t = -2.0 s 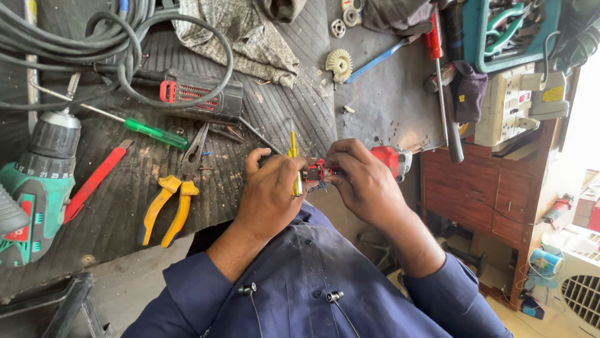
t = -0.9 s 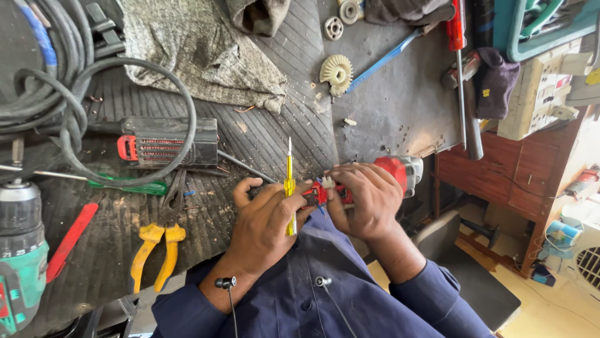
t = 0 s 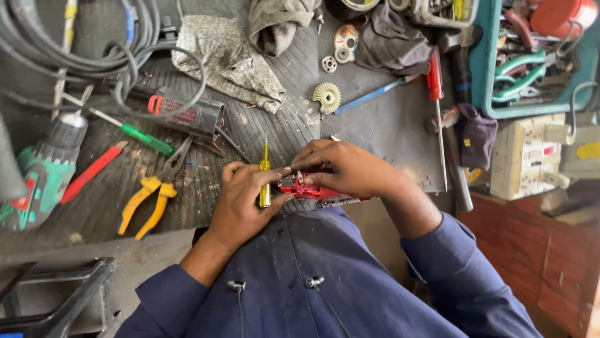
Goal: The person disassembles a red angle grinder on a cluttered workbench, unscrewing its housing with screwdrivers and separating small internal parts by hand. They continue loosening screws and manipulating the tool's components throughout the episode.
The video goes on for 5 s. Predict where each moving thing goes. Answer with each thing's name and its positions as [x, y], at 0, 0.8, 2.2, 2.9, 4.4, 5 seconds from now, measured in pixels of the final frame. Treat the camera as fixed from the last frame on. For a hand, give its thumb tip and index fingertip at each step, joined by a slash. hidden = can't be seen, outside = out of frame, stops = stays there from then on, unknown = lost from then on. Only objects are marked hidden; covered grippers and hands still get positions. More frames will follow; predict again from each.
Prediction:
red angle grinder: [333, 191] [340, 192] [345, 181] [344, 187] stops
yellow tester screwdriver: [265, 171] [294, 190] [294, 180] [287, 164] [302, 168] [294, 170]
left hand: [288, 202]/[278, 177] [303, 201]/[294, 185] [303, 178]/[302, 167] [309, 173]/[285, 150] [310, 174]/[301, 163] [304, 174]/[296, 165]
right hand: [309, 184]/[293, 170] [323, 181]/[310, 175] [318, 152]/[312, 146] [318, 160]/[313, 153] [320, 149]/[314, 152] [315, 168]/[305, 158]

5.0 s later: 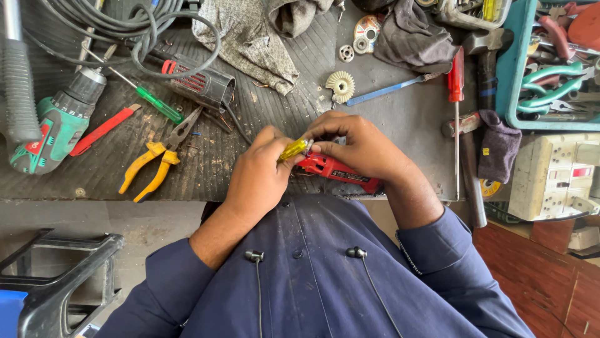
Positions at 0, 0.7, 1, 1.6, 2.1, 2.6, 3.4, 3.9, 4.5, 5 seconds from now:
red angle grinder: [340, 172] [335, 172] [334, 171] [335, 169] [336, 169] [333, 172] stops
yellow tester screwdriver: [292, 150] [297, 133] [298, 132] [289, 142] [289, 147] [288, 150] [283, 144] [283, 143] [289, 150] [289, 157]
left hand: [302, 155]/[295, 145] [308, 157]/[292, 145] [303, 157]/[291, 151] [304, 152]/[293, 142] [300, 154]/[292, 147] [296, 162]/[284, 148] [293, 156]/[270, 121] [298, 151]/[269, 114] [286, 162]/[294, 139] [301, 174]/[301, 144]
right hand: [314, 149]/[305, 139] [326, 147]/[312, 140] [330, 149]/[310, 142] [328, 148]/[311, 140] [320, 148]/[313, 138] [315, 154]/[311, 145] [311, 165]/[308, 153] stops

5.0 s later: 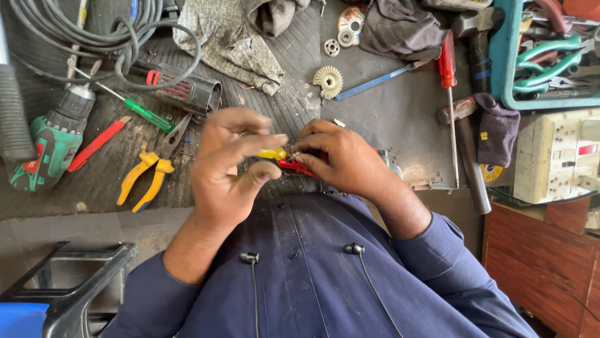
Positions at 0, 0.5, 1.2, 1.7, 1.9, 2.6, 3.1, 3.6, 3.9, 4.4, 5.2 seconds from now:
red angle grinder: [321, 166] [320, 166] [320, 166] [321, 165] [320, 165] [322, 163] [318, 161] [318, 164] [320, 159] [327, 181] [315, 188]
yellow tester screwdriver: [273, 154] [274, 151] [276, 144] [269, 144] [258, 147] [258, 146] [258, 145] [252, 133] [249, 126] [243, 113] [243, 113]
left hand: [287, 171]/[284, 140] [280, 154]/[272, 132] [266, 148]/[278, 129] [254, 134]/[270, 114] [245, 146]/[256, 125] [260, 139]/[262, 135] [238, 117]/[250, 120] [246, 131]/[249, 143] [245, 109]/[254, 97] [275, 180]/[291, 161] [268, 181]/[270, 176]
right hand: [300, 161]/[294, 151] [301, 160]/[294, 151] [300, 162]/[296, 151] [300, 161]/[294, 151] [302, 161]/[295, 152] [302, 160]/[293, 149] [302, 157]/[294, 148] [301, 160]/[292, 151] [304, 179]/[306, 121] [303, 193]/[314, 163] [291, 199]/[303, 173]

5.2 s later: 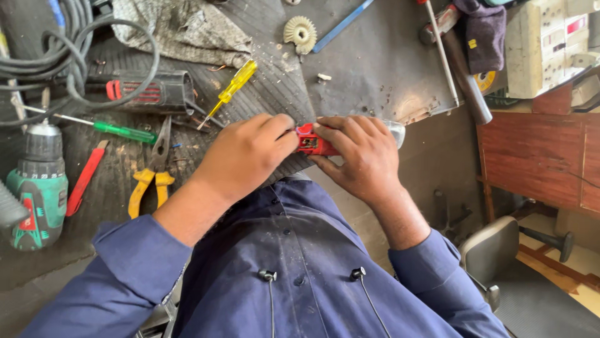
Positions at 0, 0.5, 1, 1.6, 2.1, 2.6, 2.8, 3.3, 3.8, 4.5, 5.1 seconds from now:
red angle grinder: [333, 140] [324, 142] [334, 139] [333, 136] [338, 134] [336, 135] [340, 136] [347, 138] [344, 131] [341, 97] [344, 89]
left hand: [286, 148]/[286, 142] [287, 150]/[284, 148] [293, 143]/[292, 141] [291, 127]/[288, 122] [300, 116]/[297, 99] [299, 148]/[295, 112] [303, 150]/[302, 122] [306, 150]/[303, 116] [308, 135]/[298, 120] [291, 126]/[281, 105] [280, 132]/[276, 123]
right hand: [312, 159]/[316, 129] [310, 157]/[314, 129] [313, 153]/[320, 127] [314, 152]/[319, 123] [316, 150]/[323, 120] [334, 159]/[331, 128] [344, 161]/[350, 116] [351, 162]/[352, 126] [345, 154]/[340, 111] [342, 136]/[342, 72] [335, 119]/[321, 84]

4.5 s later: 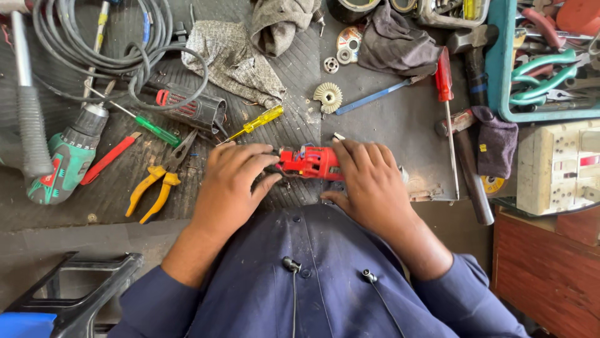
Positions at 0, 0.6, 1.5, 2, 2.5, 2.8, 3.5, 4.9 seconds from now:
red angle grinder: [333, 164] [338, 158] [346, 159] [346, 159] [345, 157] [345, 156] [344, 155] [336, 153]
left hand: [281, 176]/[277, 155] [270, 178]/[267, 170] [263, 175]/[259, 169] [264, 164]/[264, 145] [274, 170]/[269, 153] [266, 170]/[261, 156] [256, 182]/[258, 165] [146, 219]/[178, 161]
right hand: [327, 198]/[339, 144] [320, 182]/[315, 148] [290, 186]/[295, 174] [297, 180]/[295, 171] [298, 181]/[290, 167] [305, 179]/[299, 165] [293, 185]/[287, 170] [315, 181]/[305, 136]

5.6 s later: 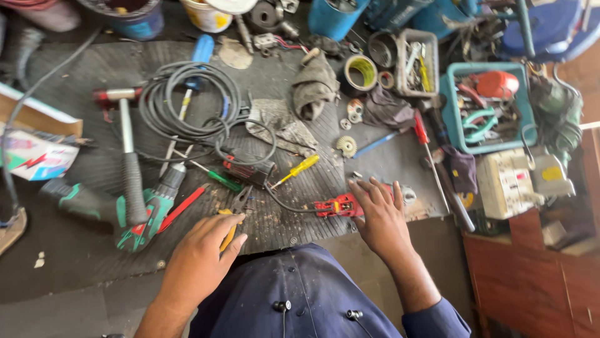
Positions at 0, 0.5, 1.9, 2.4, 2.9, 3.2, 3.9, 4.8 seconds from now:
small white plastic clamp piece: [357, 175] [357, 175] [302, 187] [316, 203] [316, 213] [308, 222] [287, 245] [288, 249]
cream-coloured bevel gear: [346, 146] [346, 146] [346, 146] [354, 142] [364, 139] [371, 137] [360, 149] [360, 149]
left hand: [239, 237]/[235, 215] [326, 172]/[338, 167] [321, 182]/[319, 174] [330, 200]/[327, 193] [322, 212]/[323, 205] [308, 218]/[309, 214] [275, 247]/[279, 244] [276, 257]/[275, 250]
right hand: [354, 220]/[352, 183] [399, 225]/[413, 204] [379, 153]/[375, 131] [360, 161]/[361, 155] [360, 161]/[359, 158] [358, 161]/[356, 160] [292, 252]/[294, 241] [290, 250]/[292, 247]

